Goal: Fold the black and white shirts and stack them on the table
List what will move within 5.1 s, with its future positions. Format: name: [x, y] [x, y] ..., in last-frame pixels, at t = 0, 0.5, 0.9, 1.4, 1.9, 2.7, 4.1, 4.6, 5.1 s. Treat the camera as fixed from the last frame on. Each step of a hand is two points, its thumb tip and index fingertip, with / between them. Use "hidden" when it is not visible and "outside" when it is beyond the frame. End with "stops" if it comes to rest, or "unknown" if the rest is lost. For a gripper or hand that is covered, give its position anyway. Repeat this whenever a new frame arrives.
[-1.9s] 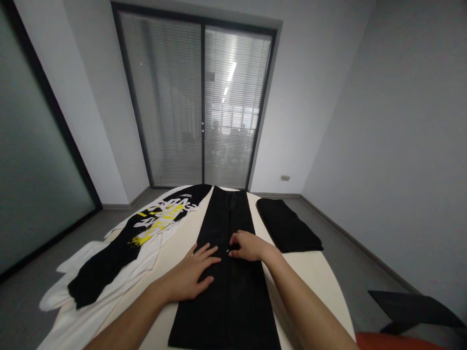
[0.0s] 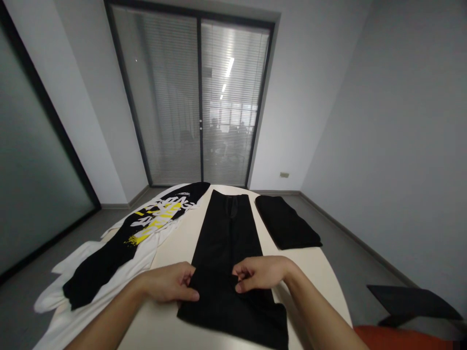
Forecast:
plain black trousers: [228, 258] [229, 250] [230, 271] [230, 265] [229, 280] [227, 284] [228, 284] [230, 282] [227, 276]
left hand: [201, 300]/[201, 300] [210, 261]/[215, 257] [205, 291]/[204, 297] [207, 254]/[205, 256] [200, 283]/[195, 279] [207, 255]/[201, 242] [205, 248]/[205, 224] [213, 263]/[213, 242] [219, 274]/[221, 245]
right hand: [238, 294]/[243, 287] [234, 250]/[231, 250] [239, 292]/[241, 287] [239, 242]/[235, 241] [241, 261]/[237, 259] [234, 248]/[230, 242] [252, 233]/[250, 219] [254, 235]/[246, 224] [226, 252]/[228, 233]

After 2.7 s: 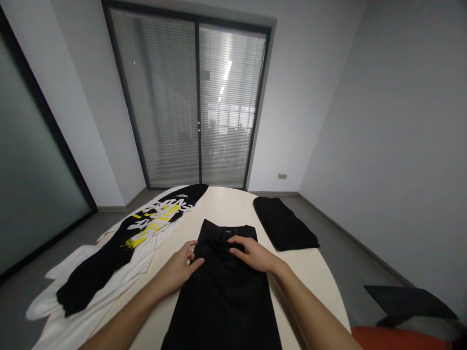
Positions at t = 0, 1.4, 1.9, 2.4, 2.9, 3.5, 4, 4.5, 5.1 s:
plain black trousers: [225, 287] [226, 287] [228, 285] [225, 278] [225, 282] [223, 261] [221, 251] [221, 246] [221, 240]
left hand: [205, 257]/[199, 245] [202, 251]/[203, 227] [210, 266]/[211, 244] [216, 276]/[219, 248] [218, 248]/[217, 230] [223, 269]/[222, 242] [217, 269]/[218, 243] [211, 262]/[217, 243] [201, 268]/[210, 250]
right hand: [232, 251]/[228, 244] [250, 235]/[248, 221] [252, 237]/[244, 226] [223, 254]/[226, 235] [223, 255]/[226, 236] [227, 255]/[228, 237] [221, 260]/[220, 240] [220, 301]/[216, 268] [232, 255]/[230, 257]

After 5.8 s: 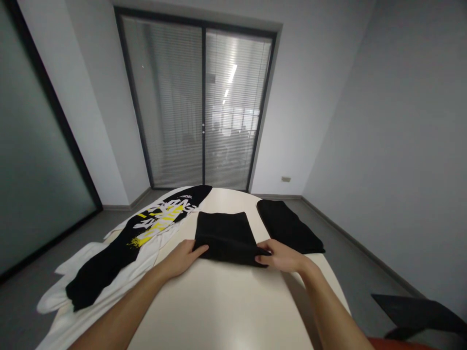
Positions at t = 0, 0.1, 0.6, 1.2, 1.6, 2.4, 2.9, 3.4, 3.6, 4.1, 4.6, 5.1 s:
plain black trousers: [225, 239] [226, 241] [226, 240] [228, 243] [225, 244] [223, 246] [223, 251] [222, 252] [223, 252] [221, 272] [219, 273] [219, 259]
left hand: [209, 246]/[208, 251] [206, 245]/[204, 252] [205, 244]/[204, 252] [208, 253]/[206, 241] [199, 240]/[199, 243] [195, 242]/[193, 240] [196, 244]/[193, 229] [217, 252]/[213, 235] [217, 252]/[211, 235] [207, 252]/[199, 249] [204, 261]/[197, 257] [205, 242]/[202, 239]
right hand: [258, 260]/[258, 263] [255, 250]/[257, 255] [250, 254]/[244, 236] [250, 234]/[250, 234] [251, 231]/[250, 230] [253, 236]/[253, 231] [252, 243]/[252, 232] [228, 249]/[229, 234] [228, 249]/[230, 234] [232, 260]/[231, 245] [236, 251]/[237, 234] [242, 240]/[240, 234]

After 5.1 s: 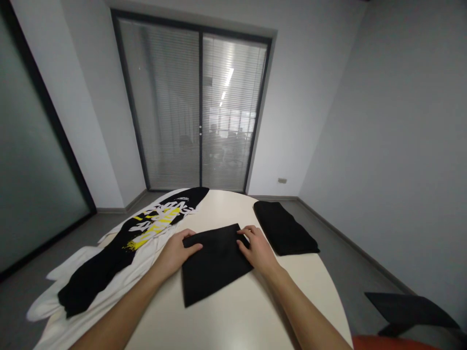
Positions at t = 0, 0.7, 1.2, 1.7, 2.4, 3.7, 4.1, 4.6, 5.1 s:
plain black trousers: [215, 261] [219, 252] [233, 261] [235, 265] [231, 269] [236, 268] [241, 265] [265, 240] [277, 216]
left hand: [202, 244]/[198, 241] [235, 304]/[247, 299] [220, 283]/[230, 267] [225, 281]/[237, 264] [217, 256]/[216, 239] [227, 282]/[226, 245] [227, 281]/[225, 250] [220, 260]/[219, 249] [218, 260]/[218, 249]
right hand: [238, 241]/[237, 235] [235, 239]/[232, 234] [241, 247]/[241, 229] [231, 252]/[230, 238] [228, 256]/[229, 241] [246, 247]/[238, 243] [250, 243]/[243, 240] [269, 218]/[262, 213] [284, 199]/[281, 195]

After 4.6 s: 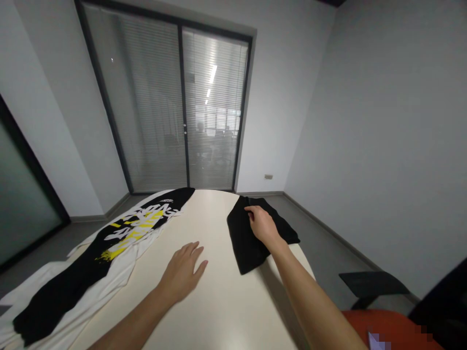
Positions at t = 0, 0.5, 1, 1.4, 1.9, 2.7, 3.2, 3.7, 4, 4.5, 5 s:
plain black trousers: [247, 236] [257, 210] [260, 215] [256, 217] stops
black T-shirt with white and yellow print: [109, 246] [109, 246] [109, 246] [109, 246] [109, 246] [109, 246] [115, 242] [164, 243] [185, 243] [192, 244] [201, 233]
left hand: [204, 260]/[204, 249] [203, 260]/[203, 249] [201, 260]/[203, 248] [200, 261]/[202, 249] [199, 262]/[202, 249] [169, 244]/[165, 232] [151, 236]/[147, 223] [195, 267]/[212, 253] [205, 277]/[213, 267] [180, 249]/[182, 252] [186, 245]/[192, 231]
right hand: [251, 214]/[245, 209] [266, 195]/[264, 191] [265, 206]/[265, 200] [256, 210]/[263, 206] [252, 213]/[256, 213] [234, 216]/[237, 211] [230, 230]/[228, 228] [223, 243]/[217, 228] [220, 251]/[212, 249] [224, 253]/[210, 236] [216, 242]/[213, 240]

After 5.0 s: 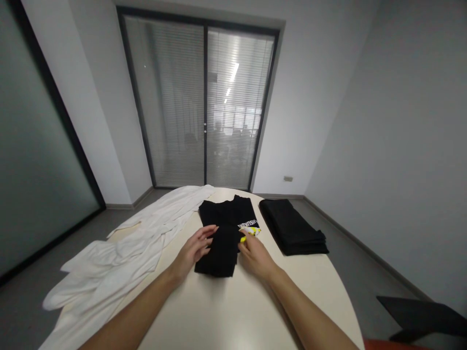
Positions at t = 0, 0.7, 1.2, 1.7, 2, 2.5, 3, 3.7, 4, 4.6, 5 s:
black T-shirt with white and yellow print: [225, 231] [225, 238] [224, 239] [224, 240] [225, 241] [224, 252] [224, 265] [219, 237] [221, 243] [222, 236] [222, 240]
left hand: [211, 241]/[216, 228] [214, 239]/[214, 234] [196, 225]/[197, 219] [215, 244]/[193, 217] [215, 260]/[211, 226] [187, 223]/[190, 220] [217, 253]/[210, 232] [173, 220]/[175, 217] [204, 245]/[204, 236] [186, 223]/[189, 228] [195, 234]/[197, 227]
right hand: [239, 242]/[235, 239] [223, 248]/[227, 239] unknown

